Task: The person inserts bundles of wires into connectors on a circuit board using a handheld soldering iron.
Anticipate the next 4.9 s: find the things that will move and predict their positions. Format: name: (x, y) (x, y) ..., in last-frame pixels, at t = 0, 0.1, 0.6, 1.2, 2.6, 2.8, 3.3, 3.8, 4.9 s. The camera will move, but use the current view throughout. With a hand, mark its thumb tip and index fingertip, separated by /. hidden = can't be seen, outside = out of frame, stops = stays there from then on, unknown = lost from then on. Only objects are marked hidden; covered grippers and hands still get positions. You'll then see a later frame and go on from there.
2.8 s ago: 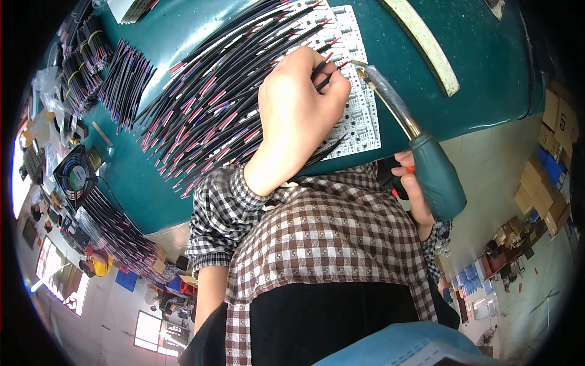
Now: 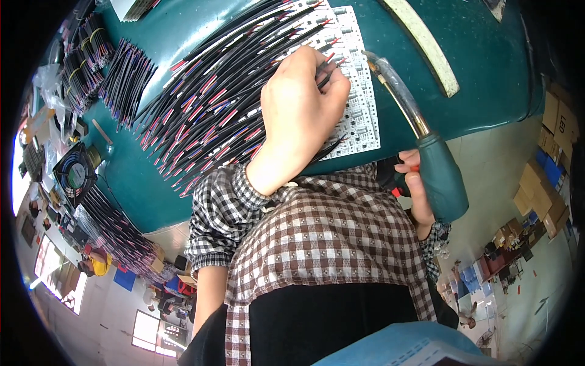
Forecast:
green-handled soldering iron: (431, 150) (437, 149) (437, 150) (428, 157) (416, 155) (415, 155) (423, 155) (421, 156) (426, 157)
black cable with red and white leads: (324, 81) (323, 78) (323, 63) stops
black cable with red and white leads: hidden hidden (311, 82) (317, 86) (319, 88) (321, 89) (321, 89) (324, 90) (325, 92)
left hand: (335, 74)/(321, 70) (324, 75)/(318, 71) (324, 82)/(318, 77) (327, 85)/(324, 81) (331, 87)/(326, 83) (332, 87)/(327, 83) (330, 84)/(326, 78) (335, 87)/(329, 84) (337, 87)/(330, 85)
right hand: (392, 174)/(416, 141) (401, 174)/(418, 143) (416, 175)/(410, 149) (394, 185)/(412, 152) (384, 181)/(400, 157) (382, 183)/(395, 163) (391, 181)/(412, 147) (386, 182)/(410, 149) (391, 188)/(411, 151)

